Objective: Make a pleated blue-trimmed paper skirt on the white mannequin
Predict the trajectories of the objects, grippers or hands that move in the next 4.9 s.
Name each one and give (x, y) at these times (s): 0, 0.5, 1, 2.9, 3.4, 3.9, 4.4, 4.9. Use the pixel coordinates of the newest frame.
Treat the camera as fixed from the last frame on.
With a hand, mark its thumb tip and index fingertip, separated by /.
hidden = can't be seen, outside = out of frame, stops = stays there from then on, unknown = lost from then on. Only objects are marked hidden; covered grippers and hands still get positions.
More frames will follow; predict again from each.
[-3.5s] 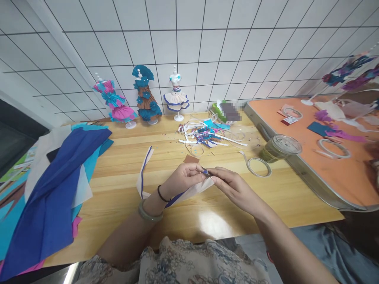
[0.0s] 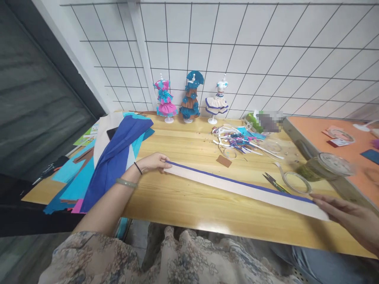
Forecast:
cream paper strip with blue trim: (237, 188) (214, 192) (231, 203) (236, 185) (240, 187) (240, 186) (238, 186) (236, 186)
left hand: (172, 167)/(171, 166) (188, 135)/(186, 131) (199, 93)/(198, 75) (193, 178)/(201, 168) (210, 203)/(214, 181) (207, 205)/(212, 183) (197, 201)/(199, 179) (197, 201)/(199, 179)
right hand: (316, 205)/(312, 201) (264, 180)/(257, 173) (201, 115)/(208, 121) (311, 207)/(318, 202) (219, 198)/(217, 181) (218, 200)/(215, 184) (219, 198)/(214, 185) (207, 195)/(204, 183)

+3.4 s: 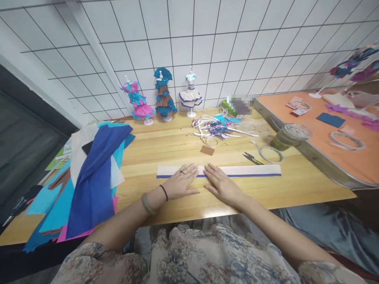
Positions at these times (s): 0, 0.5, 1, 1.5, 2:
cream paper strip with blue trim: (224, 171) (222, 170) (218, 170) (215, 171) (214, 171)
left hand: (200, 193)/(201, 172) (197, 196)/(199, 175) (188, 195)/(187, 173) stops
right hand: (208, 186)/(203, 171) (207, 188)/(202, 175) (208, 186)/(202, 175) (196, 186)/(193, 176) (231, 183)/(229, 175)

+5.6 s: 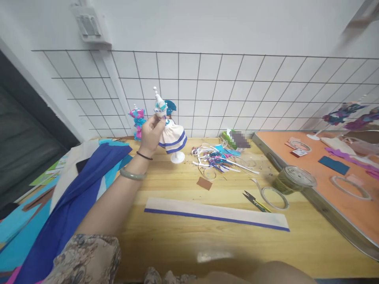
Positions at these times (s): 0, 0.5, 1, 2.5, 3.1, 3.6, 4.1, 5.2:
white mannequin with cream and blue skirt: (170, 133) (137, 172) (135, 173) (119, 191) (128, 188) (131, 186) (130, 185) (118, 170)
left hand: (167, 119)/(168, 117) (137, 153)/(141, 149) (138, 152)/(147, 148) (143, 160)/(154, 147) (149, 163)/(159, 149) (152, 161)/(160, 149) (154, 163)/(161, 146) (157, 157)/(140, 132)

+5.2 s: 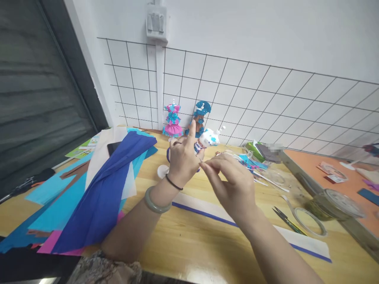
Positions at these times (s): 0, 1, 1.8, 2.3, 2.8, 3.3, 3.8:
white mannequin with cream and blue skirt: (195, 151) (191, 160) (193, 157) (196, 159) (197, 161) (199, 161) (201, 167)
left hand: (205, 150)/(195, 122) (199, 145)/(179, 119) (200, 145)/(184, 119) (201, 149)/(189, 123) (203, 147)/(185, 123) (210, 150)/(189, 121) (214, 155)/(195, 123)
right hand: (209, 165)/(208, 171) (226, 153)/(226, 159) (244, 163)/(245, 162) (241, 167)/(242, 167) unknown

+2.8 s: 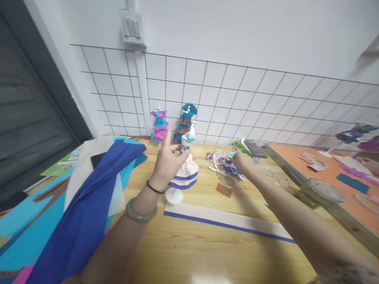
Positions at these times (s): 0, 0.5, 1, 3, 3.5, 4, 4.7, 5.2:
white mannequin with cream and blue skirt: (185, 166) (185, 168) (188, 174) (189, 162) (179, 160) (181, 165) (183, 168) (186, 168)
left hand: (189, 151)/(169, 128) (196, 154)/(173, 126) (200, 159)/(179, 128) (184, 149)/(170, 127) (180, 151)/(167, 128) (183, 155)/(172, 132) (187, 160)/(179, 133) (167, 136)/(158, 120)

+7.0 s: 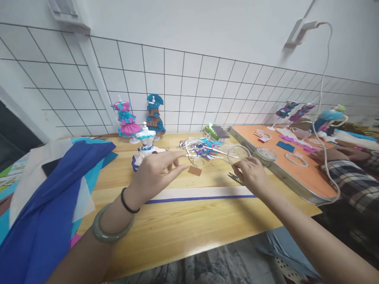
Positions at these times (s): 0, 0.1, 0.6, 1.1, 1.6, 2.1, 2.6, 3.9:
roll of white double-sided tape: (239, 155) (234, 156) (233, 155) (196, 170) (196, 166) (192, 166) (194, 166) (189, 166)
left hand: (185, 166)/(187, 157) (191, 174)/(193, 158) (203, 187)/(199, 169) (205, 189)/(208, 176) (202, 177)/(203, 164) (200, 177)/(204, 169) (199, 175)/(204, 166) (195, 172)/(197, 158)
right hand: (235, 167)/(236, 170) (229, 169)/(229, 172) (223, 173)/(220, 174) (199, 178)/(201, 181) (207, 174)/(205, 176) (208, 176)/(206, 179) (204, 173)/(204, 179) unknown

